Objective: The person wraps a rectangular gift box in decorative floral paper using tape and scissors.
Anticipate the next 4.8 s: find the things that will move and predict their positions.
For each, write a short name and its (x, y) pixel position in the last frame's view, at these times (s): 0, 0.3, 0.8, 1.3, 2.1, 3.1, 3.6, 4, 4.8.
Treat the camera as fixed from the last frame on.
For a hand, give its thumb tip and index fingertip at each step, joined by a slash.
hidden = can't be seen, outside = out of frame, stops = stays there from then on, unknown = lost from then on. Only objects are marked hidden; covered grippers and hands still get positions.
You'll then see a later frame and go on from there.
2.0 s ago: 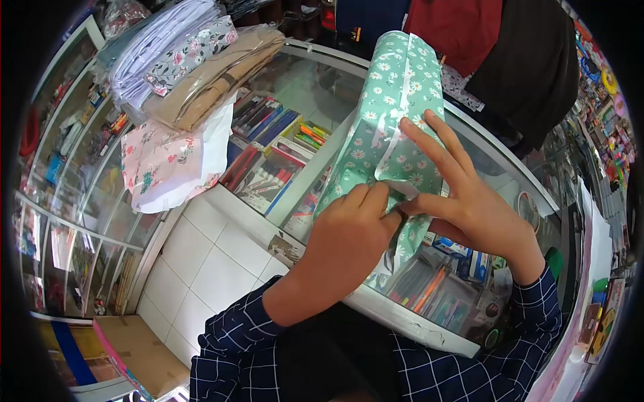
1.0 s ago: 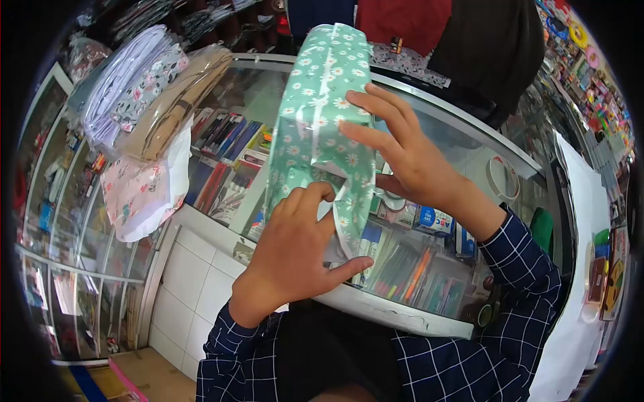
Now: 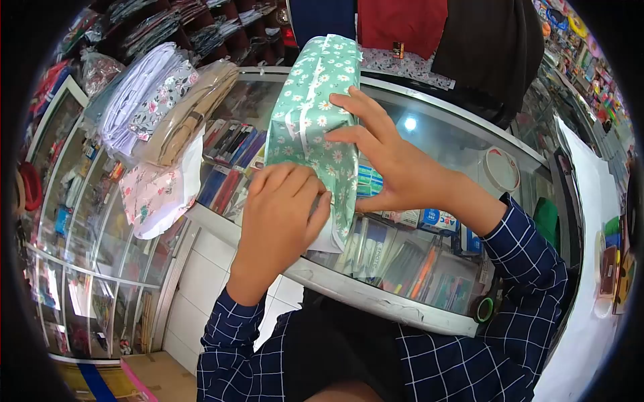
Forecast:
left hand: (320, 200)/(322, 185) (334, 214)/(334, 187) (357, 249)/(327, 208) (331, 211)/(323, 191) (328, 193)/(319, 192) (332, 188)/(329, 179) (334, 185)/(330, 181) (336, 190)/(331, 181) (319, 211)/(332, 184)
right hand: (356, 198)/(331, 142) (355, 188)/(326, 148) (361, 185)/(332, 145) (366, 184)/(352, 174) (359, 182)/(354, 176) (360, 176)/(344, 163) (360, 182)/(356, 172) (359, 182)/(356, 171) (355, 186)/(352, 173)

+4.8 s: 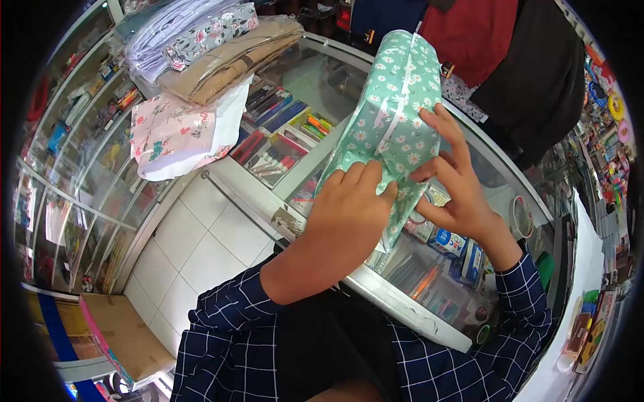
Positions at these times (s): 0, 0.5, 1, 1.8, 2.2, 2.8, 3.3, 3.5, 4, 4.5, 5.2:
gift box wrapped in green daisy paper: (399, 108) (399, 109) (399, 110) (398, 111) (388, 89) (378, 87) (379, 76) (385, 88) (398, 100) (396, 90) (391, 83)
left hand: (374, 206)/(393, 183) (366, 204)/(396, 184) (367, 215)/(394, 190) (357, 210)/(399, 190) (399, 139)/(427, 117) (413, 146)/(425, 147) (424, 131)/(451, 132) (361, 193)/(383, 199) (337, 184)/(334, 177) (356, 160)/(340, 163) (342, 160)/(349, 151)
right hand: (417, 193)/(421, 181) (421, 192)/(412, 169) (417, 198)/(413, 166) (421, 205)/(461, 125) (413, 193)/(434, 137) (429, 210)/(439, 190) (441, 217)/(439, 180) (440, 223)/(429, 209) (421, 209)/(415, 193) (415, 190)/(413, 179) (406, 213)/(406, 194)

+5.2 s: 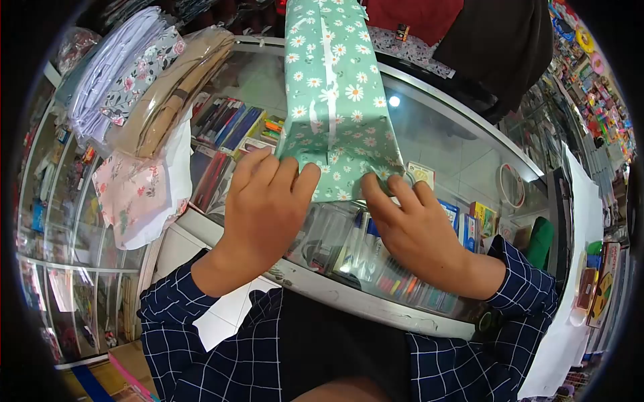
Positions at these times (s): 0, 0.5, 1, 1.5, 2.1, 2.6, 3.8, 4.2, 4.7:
gift box wrapped in green daisy paper: (334, 80) (343, 84) (354, 87) (363, 89) (358, 76) (362, 64) (351, 65) (339, 75) (343, 75)
left hand: (299, 184)/(303, 174) (324, 247)/(319, 179) (291, 185)/(308, 170) (325, 183)/(316, 171) (336, 127)/(310, 118) (350, 115)/(364, 82) (330, 122)/(357, 79) (305, 126)/(301, 77) (316, 138)/(338, 116)
right hand: (382, 221)/(378, 200) (393, 203)/(373, 179) (407, 192)/(393, 176) (408, 200)/(409, 191) (383, 149)/(415, 147) (385, 149)/(395, 127) (375, 154)/(395, 103) (345, 151)/(320, 82) (360, 148)/(345, 100)

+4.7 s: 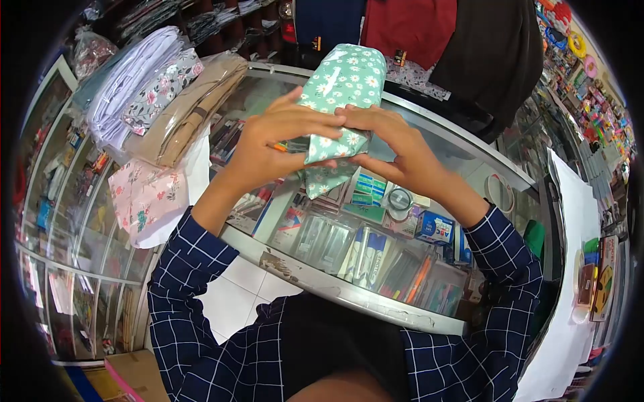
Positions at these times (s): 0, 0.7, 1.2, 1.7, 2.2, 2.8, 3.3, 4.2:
gift box wrapped in green daisy paper: (342, 100) (341, 99) (335, 103) (337, 103) (332, 103) (330, 101) (326, 104) (321, 104)
left hand: (321, 152)/(339, 134) (296, 155)/(320, 147) (302, 169)/(323, 144) (294, 174)/(325, 157) (310, 179)/(332, 161) (300, 160)/(333, 136) (312, 159)/(345, 151) (305, 161)/(346, 152)
right hand: (357, 161)/(344, 121) (357, 165)/(343, 127) (347, 166)/(332, 133) (344, 169)/(330, 136) (347, 170)/(331, 148) (353, 166)/(338, 149) (347, 192)/(328, 172) (336, 204)/(328, 182)

